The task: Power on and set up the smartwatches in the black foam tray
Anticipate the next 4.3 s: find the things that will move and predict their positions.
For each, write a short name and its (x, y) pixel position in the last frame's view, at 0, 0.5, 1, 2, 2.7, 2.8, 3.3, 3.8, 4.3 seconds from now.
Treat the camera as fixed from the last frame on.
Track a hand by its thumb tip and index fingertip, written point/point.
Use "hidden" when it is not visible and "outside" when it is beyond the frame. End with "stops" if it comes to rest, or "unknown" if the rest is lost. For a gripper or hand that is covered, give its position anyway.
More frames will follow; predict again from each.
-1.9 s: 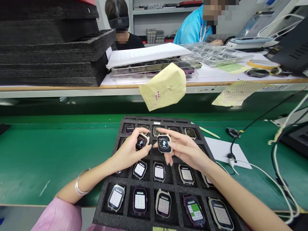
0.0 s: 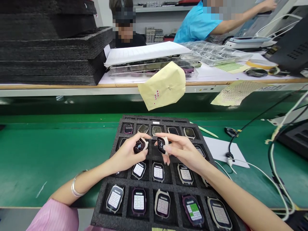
left hand: (146, 150)/(151, 140) (146, 150)/(150, 140) (145, 149)/(149, 140) (144, 145)/(147, 136) (145, 146)/(146, 136) (147, 146)/(146, 131) (144, 144)/(147, 133) (146, 147)/(148, 134) (146, 148)/(148, 138)

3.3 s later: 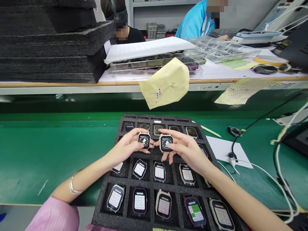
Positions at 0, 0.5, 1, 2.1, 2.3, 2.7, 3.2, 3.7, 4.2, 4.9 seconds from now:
left hand: (146, 144)/(149, 133) (147, 147)/(149, 134) (147, 148)/(149, 138) (147, 151)/(151, 141) (147, 150)/(151, 139) (147, 150)/(151, 138) (147, 148)/(150, 138) (144, 147)/(148, 137) (144, 146)/(147, 136) (146, 146)/(150, 133)
right hand: (166, 143)/(159, 129) (165, 143)/(158, 129) (165, 148)/(157, 133) (163, 148)/(155, 136) (164, 148)/(156, 135) (165, 148)/(158, 133) (164, 147)/(156, 134) (165, 146)/(158, 133) (165, 146)/(157, 133) (167, 144)/(160, 128)

